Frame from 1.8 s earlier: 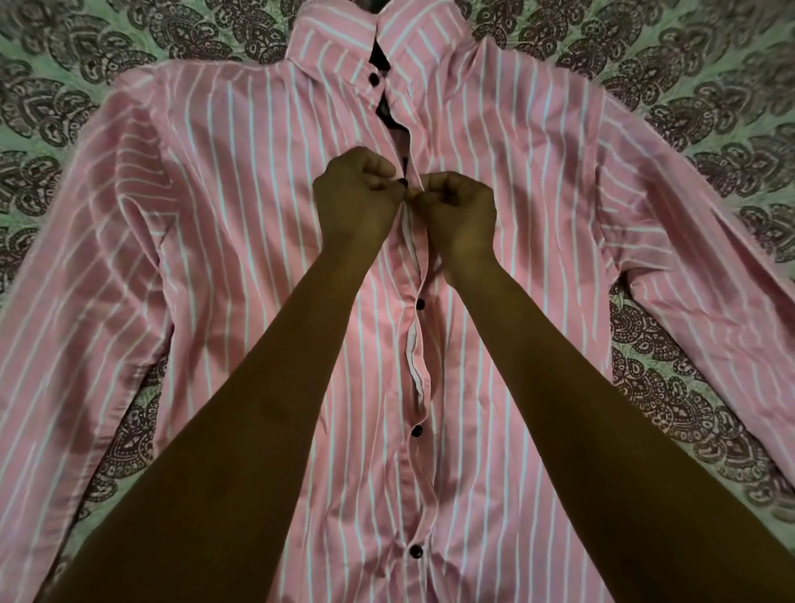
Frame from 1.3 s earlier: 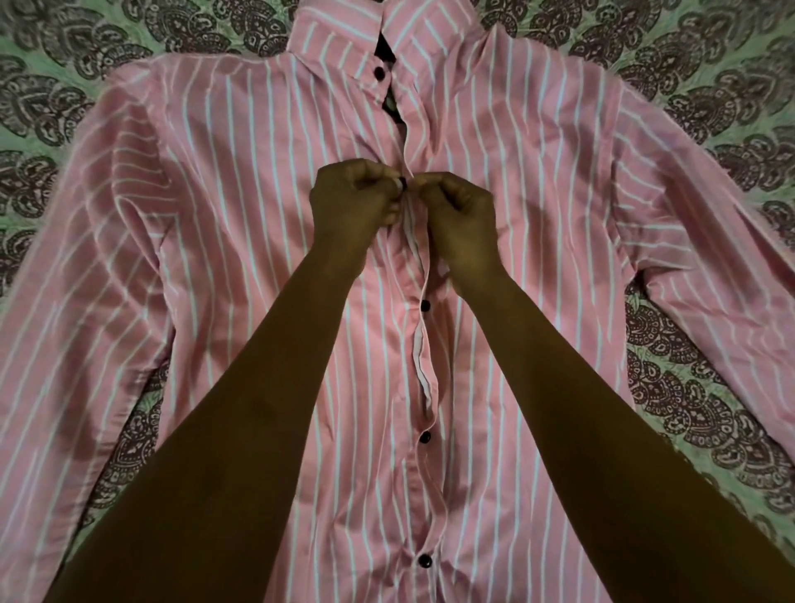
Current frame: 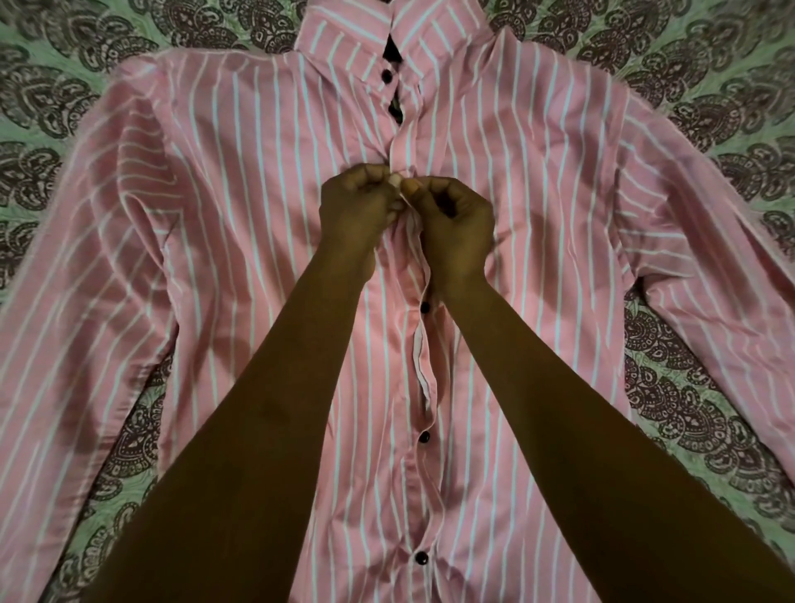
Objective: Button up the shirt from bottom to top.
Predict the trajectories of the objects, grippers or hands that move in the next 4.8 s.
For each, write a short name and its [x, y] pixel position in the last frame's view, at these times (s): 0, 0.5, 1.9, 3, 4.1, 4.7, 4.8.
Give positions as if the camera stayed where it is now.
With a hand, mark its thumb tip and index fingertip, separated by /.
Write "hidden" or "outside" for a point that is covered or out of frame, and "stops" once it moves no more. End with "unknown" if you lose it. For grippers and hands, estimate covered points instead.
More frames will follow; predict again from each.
pink striped shirt: [407, 338] [406, 337] [407, 312] [406, 314] [407, 316] stops
left hand: [397, 182]/[399, 181] [392, 178]/[395, 176] [396, 43]/[401, 45] [412, 78]/[410, 64] [403, 74]/[408, 70] [400, 104]/[405, 79] [401, 104]/[399, 81]
right hand: [406, 188]/[407, 187] [413, 178]/[406, 195] [408, 71]/[427, 57] [414, 57]/[408, 76] [410, 99]/[413, 93] [403, 106]/[412, 89] [404, 108]/[407, 88]

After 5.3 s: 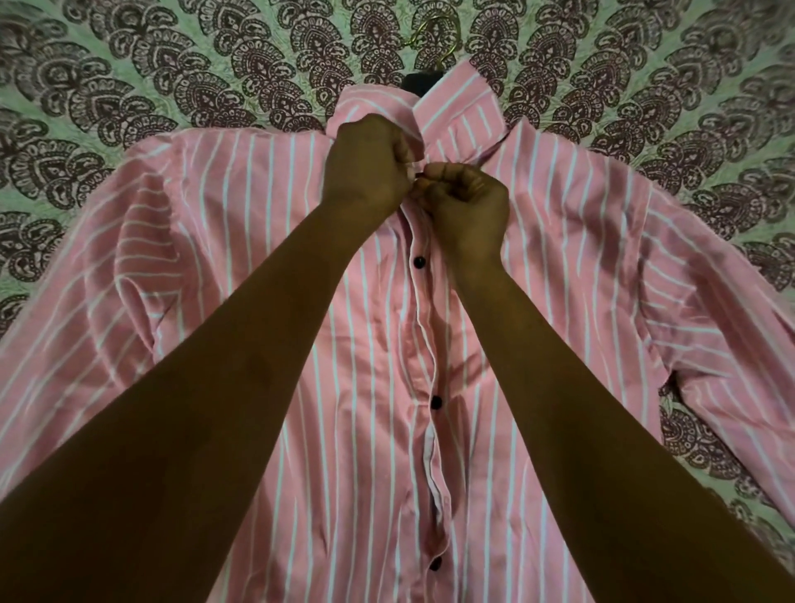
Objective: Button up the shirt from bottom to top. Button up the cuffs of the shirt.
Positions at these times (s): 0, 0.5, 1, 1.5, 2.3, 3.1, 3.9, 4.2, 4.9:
pink striped shirt: [417, 415] [417, 414] [416, 415] [418, 416] [416, 433] outside outside outside outside
left hand: [401, 165]/[413, 160] [401, 168]/[410, 160] [415, 158]/[410, 169] [407, 158]/[409, 172] [383, 214]/[387, 191] outside outside outside outside
right hand: [421, 195]/[420, 176] [408, 183]/[411, 181] [420, 187]/[413, 182] [411, 180]/[412, 181] [471, 231]/[463, 210] outside outside outside outside

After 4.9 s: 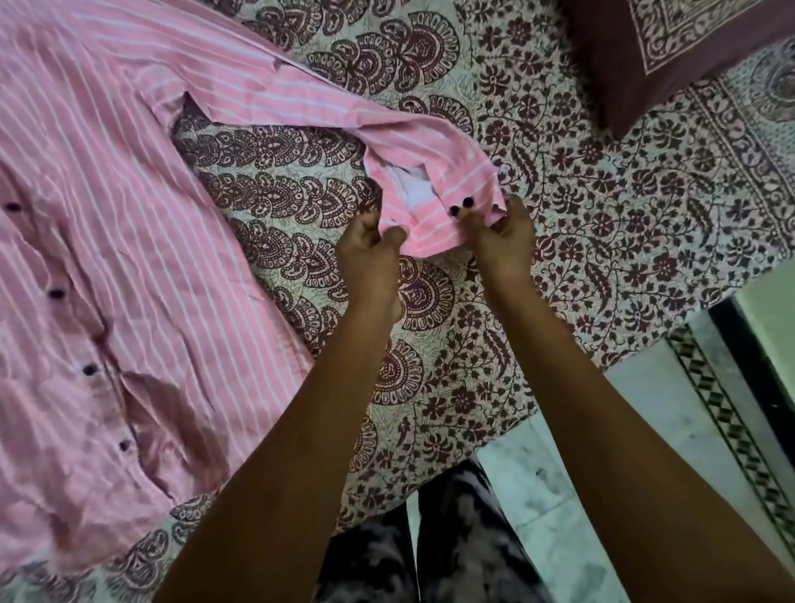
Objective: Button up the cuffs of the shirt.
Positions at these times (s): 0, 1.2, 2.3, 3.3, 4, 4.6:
pink striped shirt: [89, 292] [95, 285] [95, 285] [76, 293] [49, 311] [49, 311]
left hand: [406, 233]/[393, 214] [416, 233]/[421, 230] [411, 238]/[418, 241] [394, 293]/[384, 282] [208, 454]/[182, 415] outside
right hand: [463, 214]/[490, 197] [428, 237]/[433, 247] [426, 229]/[418, 251] [468, 293]/[462, 272] [308, 423]/[302, 349] outside

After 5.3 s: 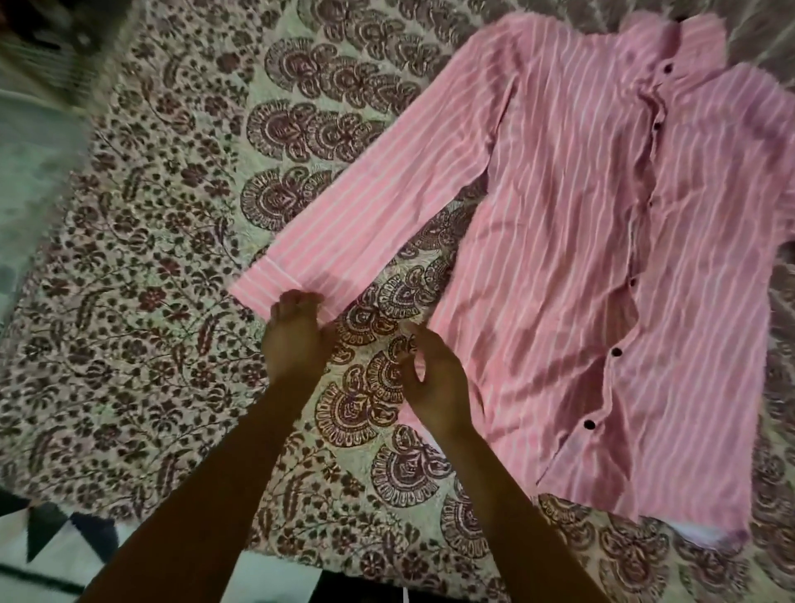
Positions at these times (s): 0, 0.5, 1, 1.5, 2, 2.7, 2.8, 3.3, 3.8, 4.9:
pink striped shirt: [615, 280] [613, 276] [611, 286] [608, 296] [600, 299] [599, 308] [601, 310] [593, 316] [596, 326] [706, 315]
left hand: [327, 324]/[317, 298] [291, 296]/[294, 291] [299, 352]/[306, 337] [321, 344]/[325, 343] [352, 359]/[361, 353] [353, 362]/[359, 349] [354, 364]/[364, 353] [356, 349]/[355, 348] [341, 356]/[329, 324] [406, 352]/[394, 314]
right hand: [405, 351]/[403, 324] [348, 321]/[361, 310] [380, 360]/[386, 347] [370, 368]/[371, 360] [370, 365]/[367, 365] [368, 369]/[361, 367] [370, 368]/[369, 368] [369, 352]/[368, 351] [353, 367]/[349, 375] [523, 374]/[536, 340]

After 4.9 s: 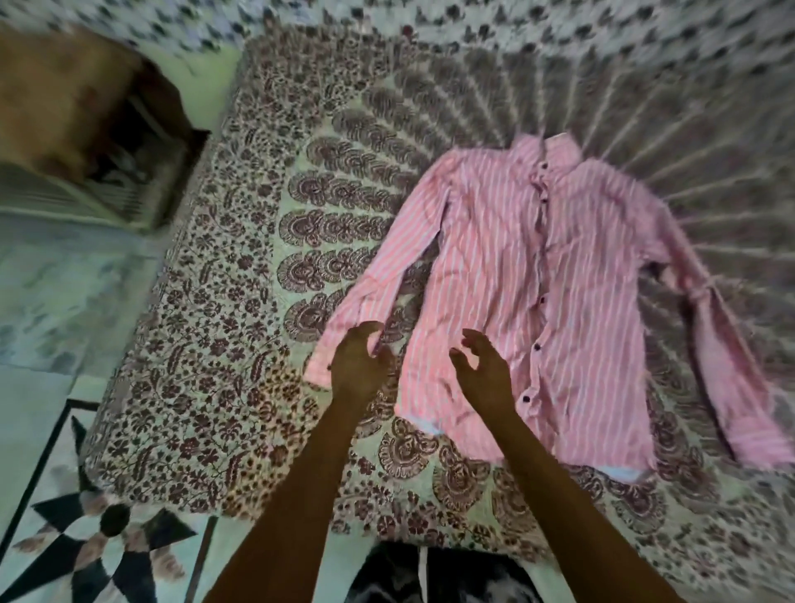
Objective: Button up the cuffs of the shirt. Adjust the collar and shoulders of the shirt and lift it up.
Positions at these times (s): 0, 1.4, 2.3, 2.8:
pink striped shirt: [538, 305] [537, 249] [544, 235] [557, 219]
left hand: [388, 348]/[380, 329] [528, 125]/[510, 127] [540, 119]/[529, 129] [564, 122]/[558, 128]
right hand: [453, 350]/[462, 333] [559, 130]/[574, 124] [581, 118]/[577, 132] [586, 126]/[586, 138]

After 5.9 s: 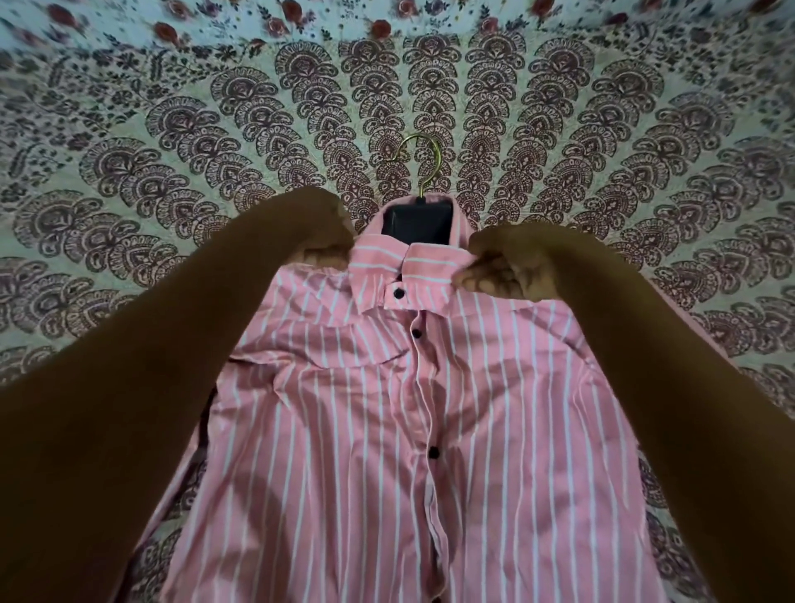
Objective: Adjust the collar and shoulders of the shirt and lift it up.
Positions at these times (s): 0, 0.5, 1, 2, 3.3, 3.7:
right hand: [463, 247]/[456, 269] [474, 275]/[468, 272] [460, 284]/[459, 272] [390, 296]/[397, 284] [383, 286]/[397, 288] [393, 282]/[397, 283]

